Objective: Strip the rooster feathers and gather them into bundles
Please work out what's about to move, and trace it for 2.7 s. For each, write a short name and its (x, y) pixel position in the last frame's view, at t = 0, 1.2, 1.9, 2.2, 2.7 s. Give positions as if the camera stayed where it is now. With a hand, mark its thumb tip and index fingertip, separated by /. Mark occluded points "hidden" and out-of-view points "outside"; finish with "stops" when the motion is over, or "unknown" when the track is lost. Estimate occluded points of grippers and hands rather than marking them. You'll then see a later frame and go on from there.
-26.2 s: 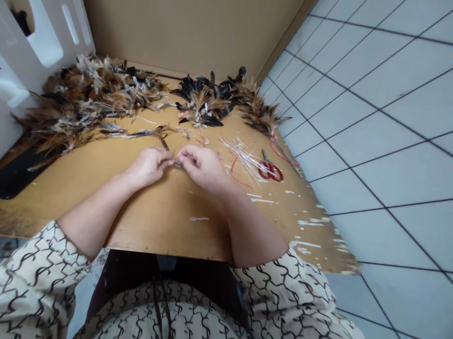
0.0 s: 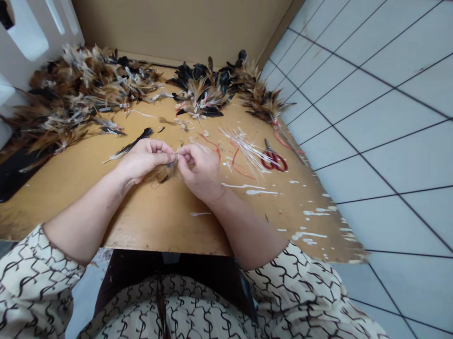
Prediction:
curved brown feather: (166, 170) (159, 162) (164, 165) (169, 165) (177, 144)
long black feather with white quill: (130, 146) (130, 146) (130, 146) (130, 146) (140, 136)
left hand: (179, 160)/(174, 157) (172, 148)/(165, 147) (173, 158)/(170, 157) (170, 160)/(172, 161) (142, 140)/(144, 139)
right hand: (180, 155)/(177, 159) (187, 151)/(187, 151) (174, 156)/(178, 150) (177, 161)/(176, 164) (181, 156)/(183, 159)

